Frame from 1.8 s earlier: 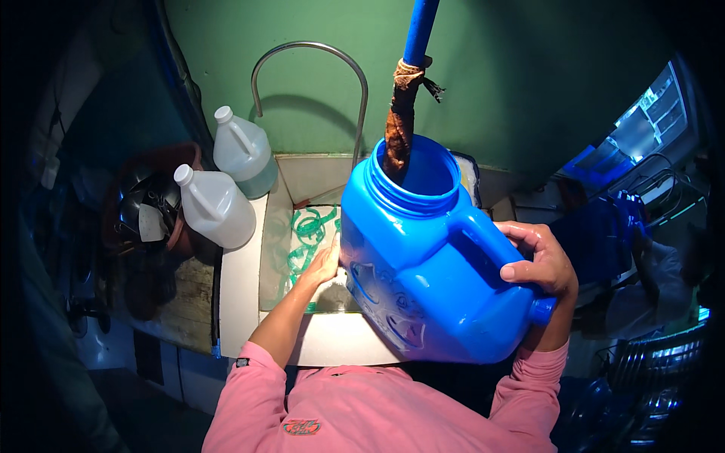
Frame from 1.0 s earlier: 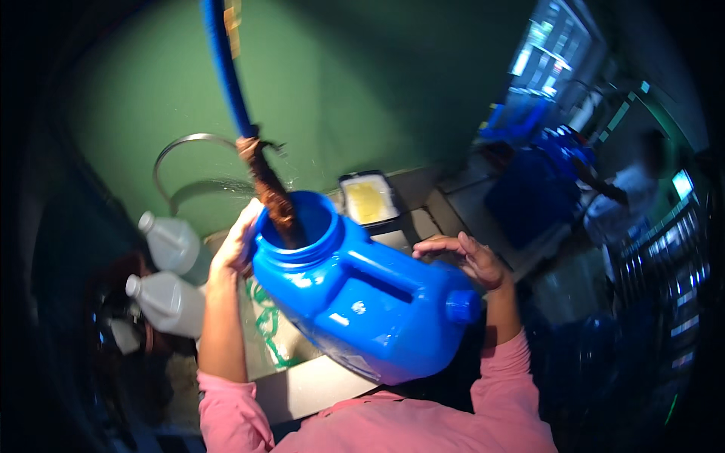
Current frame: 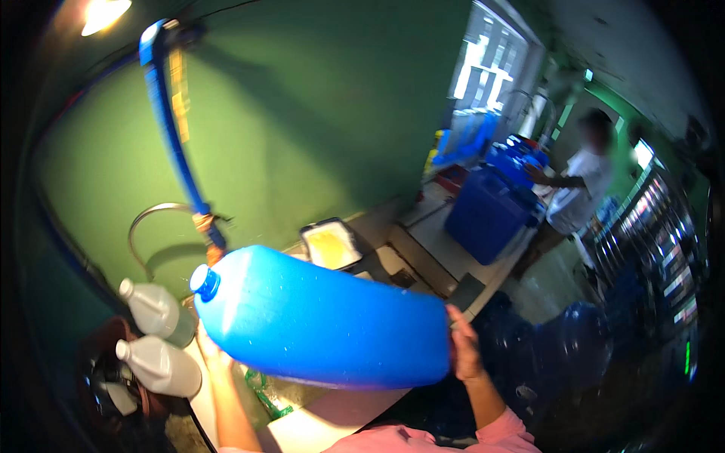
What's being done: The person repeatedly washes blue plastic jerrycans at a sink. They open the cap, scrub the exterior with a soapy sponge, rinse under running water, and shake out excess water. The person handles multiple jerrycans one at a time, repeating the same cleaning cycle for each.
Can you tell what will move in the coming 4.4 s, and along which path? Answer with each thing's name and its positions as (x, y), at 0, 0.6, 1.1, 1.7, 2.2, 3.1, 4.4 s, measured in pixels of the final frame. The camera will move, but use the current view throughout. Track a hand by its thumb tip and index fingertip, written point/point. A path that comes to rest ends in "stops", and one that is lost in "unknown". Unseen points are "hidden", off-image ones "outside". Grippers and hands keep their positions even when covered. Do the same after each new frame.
blue plastic jerrycan: (323, 320) (320, 291) (292, 311) (293, 344) (307, 342) (294, 354) (287, 314)
brown cloth hose sleeve: (213, 243) (213, 243) (213, 243) (213, 243) (220, 295) (233, 263) (189, 284)
left hand: (208, 314)/(220, 301) (304, 331)/(319, 318) (208, 364)/(220, 354) (278, 360)/(251, 367) (285, 345)/(261, 328) (285, 359)/(259, 364) (206, 281)/(176, 282)
right hand: (458, 328)/(449, 307) (382, 369)/(377, 239) (454, 305)/(437, 290) (272, 310)/(283, 303) (214, 346)/(214, 335) (223, 322)/(227, 309) (369, 343)/(353, 342)

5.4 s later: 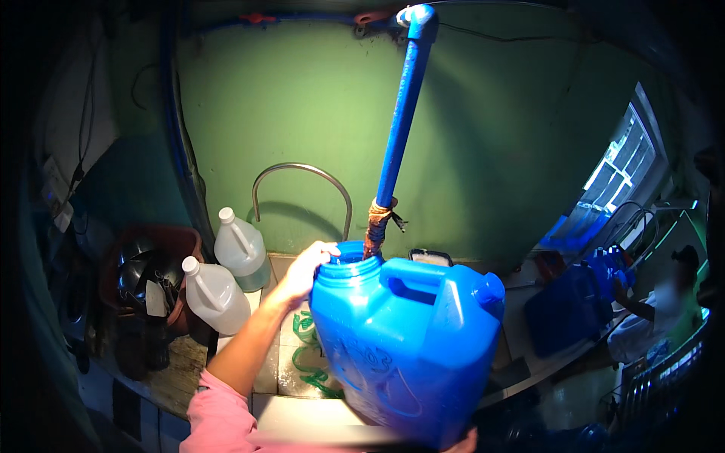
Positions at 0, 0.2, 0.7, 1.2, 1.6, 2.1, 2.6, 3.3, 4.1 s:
blue plastic jerrycan: (402, 340) (427, 347) (413, 326) (428, 333) (427, 373) (432, 365) (435, 367) (440, 363) (453, 366)
left hand: (322, 261)/(333, 258) (322, 296)/(331, 284) (375, 328)/(385, 327) (326, 313)/(337, 319) (440, 344)/(412, 306) (366, 314)/(363, 306) (351, 330)/(336, 329) (377, 366)/(370, 366) (388, 369)/(384, 362)
right hand: (467, 427)/(454, 415) (515, 432)/(524, 408) (444, 419)/(496, 333) (577, 409)/(568, 384) (532, 406)/(567, 366) (498, 360)/(511, 334) (498, 368)/(514, 340) (518, 356)/(523, 360) (553, 366)/(555, 362)

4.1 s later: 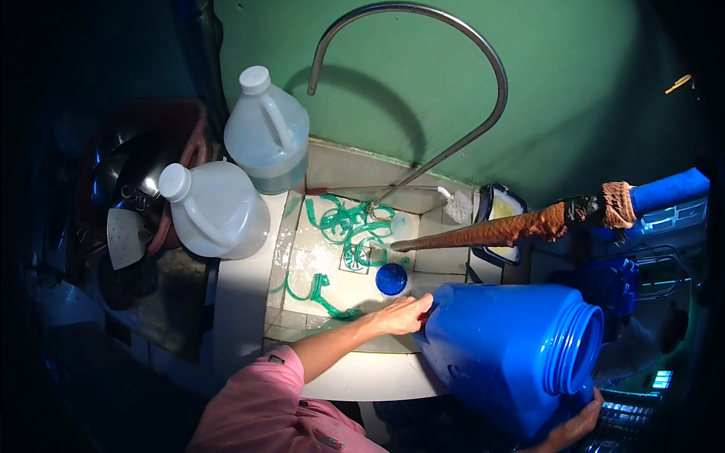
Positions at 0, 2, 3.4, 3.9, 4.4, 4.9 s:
blue plastic jerrycan: (510, 351) (544, 376) (532, 386) (514, 346) (519, 355) (506, 345)
blue screw cap: (391, 279) hidden hidden (390, 280) (366, 255) (370, 231)
white round inner lid: hidden (357, 305) (582, 346) (601, 349) (613, 360) (585, 339)
left hand: (429, 321)/(425, 309) (375, 291)/(367, 283) (552, 387)/(575, 353) (380, 303)/(379, 292) (364, 279)/(371, 274) (384, 258)/(389, 248)
right hand: (597, 400)/(593, 388) (579, 381)/(587, 380) (575, 382)/(590, 377) (596, 393)/(600, 384) (596, 406)/(601, 396) (591, 387)/(597, 378)

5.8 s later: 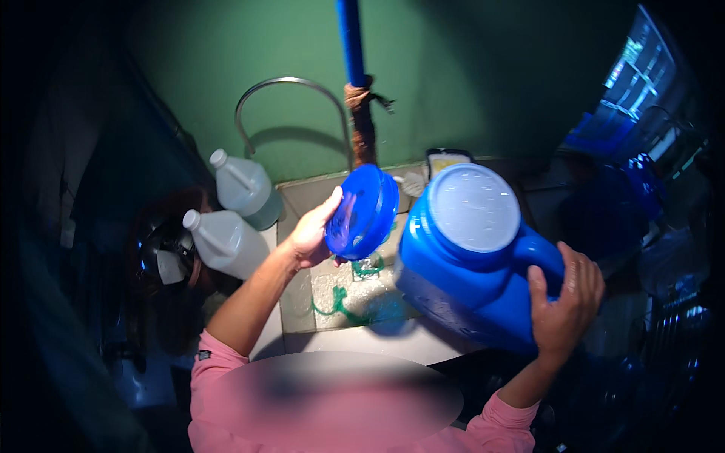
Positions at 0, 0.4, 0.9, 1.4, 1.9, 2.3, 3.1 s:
blue plastic jerrycan: (476, 272) (497, 274) (557, 310) (600, 249) (528, 198) (521, 196) (557, 299)
blue screw cap: (362, 212) (462, 207) (474, 200) (632, 180) (561, 176) (542, 183) hidden
left hand: (336, 191)/(365, 212) (488, 176)/(450, 150) (467, 265)/(513, 235) (375, 295)/(380, 273) (331, 353)/(327, 337) (327, 348)/(321, 333) (446, 396)/(453, 387)
right hand: (537, 268)/(564, 247) (529, 268)/(561, 246) (525, 277)/(545, 250) (641, 248)/(644, 241) (527, 187)/(537, 184) (498, 198)/(500, 195) outside

